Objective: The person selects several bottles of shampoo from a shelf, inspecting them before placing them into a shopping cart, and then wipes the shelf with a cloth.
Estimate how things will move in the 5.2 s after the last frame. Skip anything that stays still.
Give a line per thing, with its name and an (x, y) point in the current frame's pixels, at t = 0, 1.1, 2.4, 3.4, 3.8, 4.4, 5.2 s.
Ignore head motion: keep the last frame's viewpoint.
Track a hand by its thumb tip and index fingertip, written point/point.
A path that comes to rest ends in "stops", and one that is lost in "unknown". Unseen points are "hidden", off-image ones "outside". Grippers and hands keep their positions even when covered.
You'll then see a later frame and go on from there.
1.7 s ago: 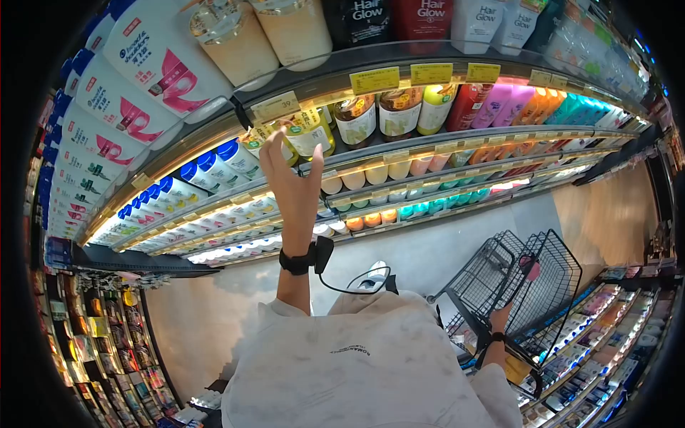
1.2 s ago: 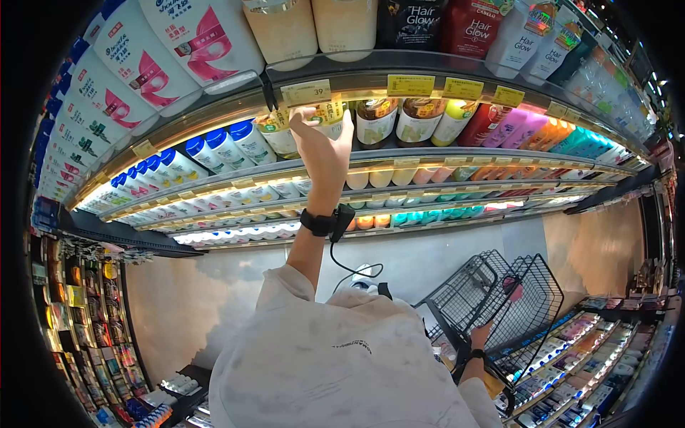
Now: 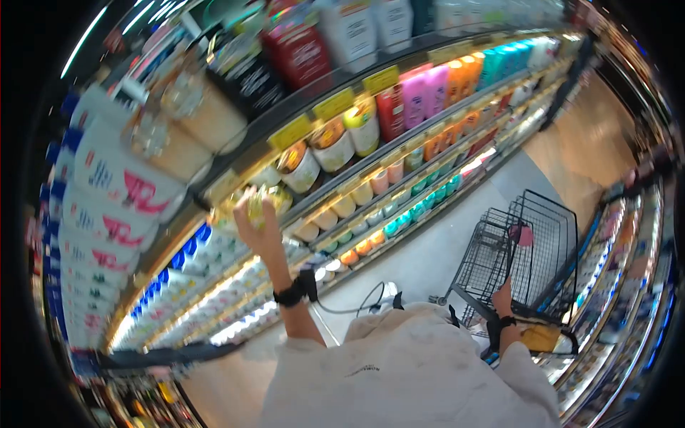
yellow shampoo pump bottle: (268, 203) (281, 205) (386, 212) (422, 208) (422, 247) (503, 285) (591, 329)
pink cloth with black trim: (521, 234) (521, 234) (523, 232) (452, 222) (442, 256) (544, 296) (594, 345)
left hand: (264, 199)/(252, 193) (285, 201)/(281, 188) (342, 168)/(334, 178) (412, 150)/(429, 163) (418, 193)/(430, 192) (505, 290)/(505, 253) (587, 351)/(600, 309)
right hand: (497, 293)/(509, 275) (497, 299)/(509, 282) (513, 232)/(517, 234) (437, 241)/(443, 205) (424, 262)/(430, 243) (515, 293)/(530, 272) (580, 344)/(582, 327)

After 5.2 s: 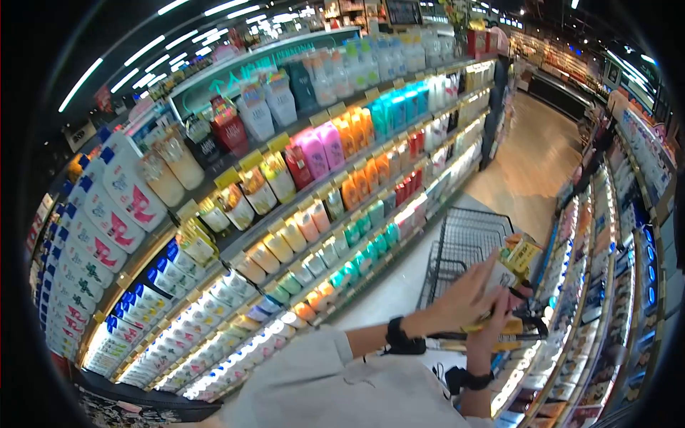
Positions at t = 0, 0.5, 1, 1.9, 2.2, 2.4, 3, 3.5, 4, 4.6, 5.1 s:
yellow shampoo pump bottle: (503, 278) (480, 297) (440, 261) (347, 226) (330, 226) (318, 210) (261, 222) (295, 218) (415, 221) (535, 262) (501, 249)
pink cloth with black trim: (519, 294) (519, 276) (465, 281) (396, 242) (377, 244) (363, 239) hidden hidden (441, 254) (540, 264) (507, 275)
left hand: (496, 294)/(489, 249) (482, 327)/(475, 264) (448, 283)/(431, 231) (371, 250)/(330, 207) (326, 229)/(330, 213) (315, 208)/(318, 192) (275, 250)/(266, 202) (313, 246)/(303, 197) (411, 232)/(402, 206) (504, 257)/(501, 229) (495, 268)/(463, 215)
right hand: (501, 299)/(503, 288) (501, 290)/(499, 276) (458, 287)/(452, 272) (385, 244)/(380, 233) (346, 259)/(372, 222) (335, 250)/(356, 223) (320, 234)/(320, 227) (345, 237)/(341, 229) (425, 253)/(436, 231) (514, 270)/(533, 244) (499, 270)/(499, 250)

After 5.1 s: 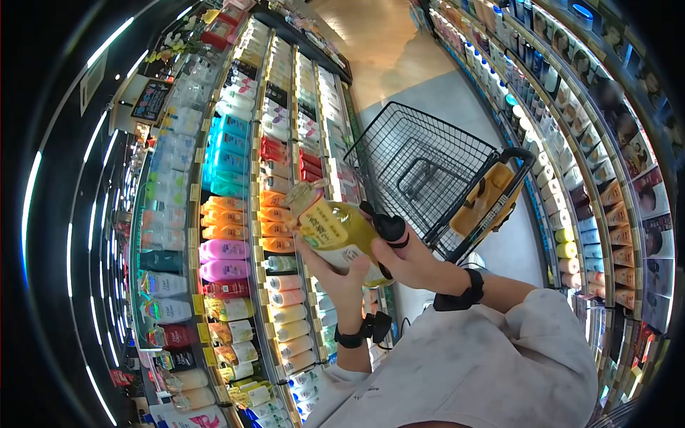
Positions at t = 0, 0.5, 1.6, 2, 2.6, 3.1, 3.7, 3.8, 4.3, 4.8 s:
yellow shampoo pump bottle: (340, 235) (315, 292) (335, 260) (381, 246) (422, 200) (439, 216) (433, 208) stops
amber-brown shampoo pump bottle: (236, 354) (236, 354) (236, 354) (236, 354) (236, 354) (236, 354) (236, 354) (236, 355) (255, 352) (264, 340)
pink cloth with black trim: (389, 228) (300, 309) (293, 262) (348, 215) (397, 195) (408, 222) (350, 258) (349, 276) (335, 296) (261, 304)
left hand: (360, 251)/(295, 232) (276, 329)/(266, 296) (277, 314)/(279, 293) (348, 280)/(346, 249) (301, 310)/(301, 305) (271, 387)/(271, 386) (233, 360)/(227, 368) (232, 357)/(224, 365) (255, 357)/(242, 363) (257, 348)/(243, 344)
right hand: (369, 243)/(355, 218) (299, 344)/(279, 297) (283, 267)/(285, 258) (336, 248)/(332, 207) (399, 202)/(399, 194) (414, 230)/(411, 218) (352, 268)/(348, 255) (352, 285)/(347, 272) (341, 307)/(332, 294) (261, 309)/(261, 300)

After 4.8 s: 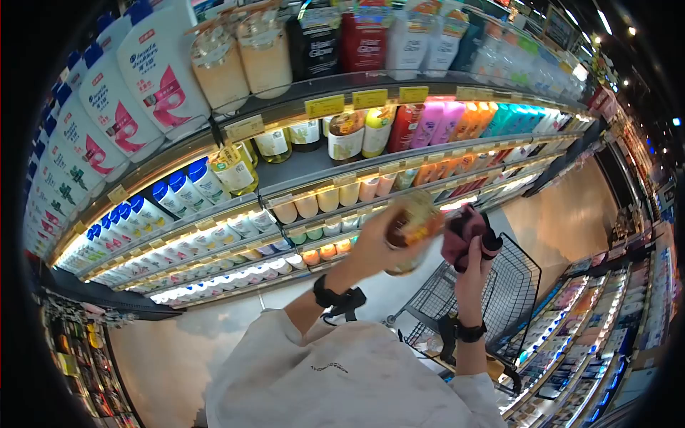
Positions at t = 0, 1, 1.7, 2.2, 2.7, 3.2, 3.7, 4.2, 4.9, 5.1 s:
amber-brown shampoo pump bottle: (408, 232) (523, 272) (475, 245) (372, 219) (361, 211) (430, 229) (526, 292) (532, 302) (455, 268) (447, 255)
pink cloth with black trim: (470, 238) (535, 299) (513, 269) (400, 235) (404, 236) (454, 262) (543, 318) (546, 325) (488, 287) (470, 273)
left hand: (424, 247)/(413, 211) (557, 283)/(549, 241) (485, 273)/(477, 210) (339, 205)/(340, 166) (358, 212)/(333, 167) (440, 214)/(417, 174) (547, 314)/(558, 279) (564, 295)/(563, 260) (471, 313)/(466, 225) (476, 268)/(453, 199)
right hand: (469, 241)/(467, 230) (543, 295)/(531, 274) (515, 269)/(511, 229) (357, 258)/(364, 216) (375, 225)/(386, 205) (422, 276)/(430, 235) (541, 321)/(544, 295) (525, 333)/(529, 305) (475, 310)/(458, 259) (446, 292)/(445, 241)

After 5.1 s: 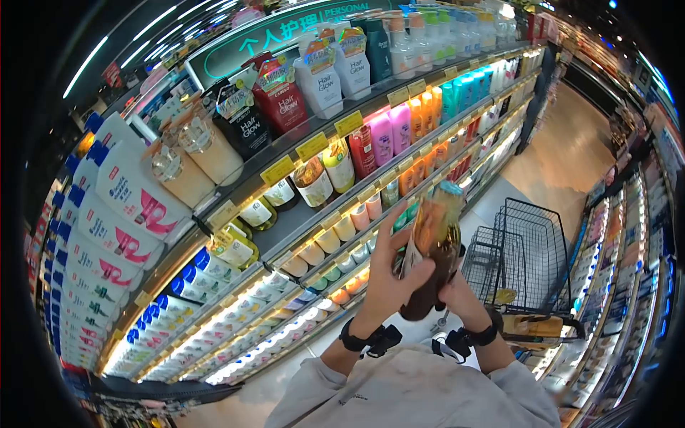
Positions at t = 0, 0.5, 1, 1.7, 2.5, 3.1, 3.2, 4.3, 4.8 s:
amber-brown shampoo pump bottle: (430, 255) (413, 253) (512, 242) (573, 277) (549, 280) (559, 266) (546, 264) (504, 281) (504, 281)
pink cloth with black trim: (455, 263) (456, 261) (536, 269) (602, 277) (572, 279) (568, 270) (562, 265) (532, 270) (511, 259)
left hand: (434, 264)/(405, 207) (404, 247)/(390, 221) (515, 254)/(501, 219) (578, 279)/(579, 248) (551, 292)/(554, 272) (517, 265)/(515, 242) (494, 258)/(488, 239) (243, 249)/(215, 252) (224, 230)/(196, 246)
right hand: (433, 291)/(424, 243) (453, 250)/(443, 228) (535, 263)/(530, 244) (591, 276)/(596, 254) (569, 281)/(572, 272) (563, 271)/(570, 263) (557, 267)/(562, 260) (524, 264)/(526, 270) (505, 249)/(507, 244)

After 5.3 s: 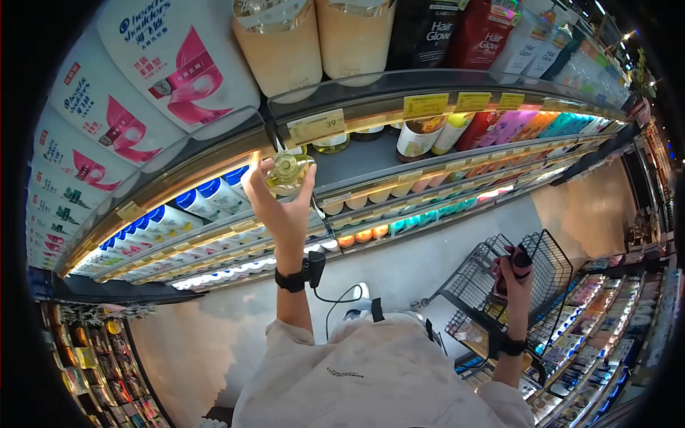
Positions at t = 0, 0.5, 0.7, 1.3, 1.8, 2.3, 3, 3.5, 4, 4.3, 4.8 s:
yellow shampoo pump bottle: (287, 173) (312, 195) (354, 217) (546, 314) (583, 307) (573, 338) (484, 301) (466, 314) (447, 279) (452, 300) (542, 303)
pink cloth with black trim: (513, 267) (503, 272) (513, 266) (554, 333) (578, 342) (579, 345) (505, 340) (506, 334) (482, 341) (500, 356) (556, 323)
left hand: (312, 168)/(267, 157) (334, 198)/(320, 175) (386, 217)/(376, 194) (577, 332)/(578, 318) (589, 332)/(597, 297) (584, 368)/(604, 318) (506, 324)/(499, 296) (479, 335)/(478, 305) (420, 304)/(419, 267) (486, 334)/(472, 280) (564, 350)/(584, 305)
right hand: (504, 260)/(507, 249) (492, 267)/(494, 257) (509, 260)/(513, 241) (532, 348)/(536, 324) (571, 346)/(587, 318) (581, 350)/(577, 324) (487, 350)/(518, 310) (491, 334)/(513, 305) (439, 340)/(480, 305) (498, 363)/(507, 306) (560, 317)/(544, 302)

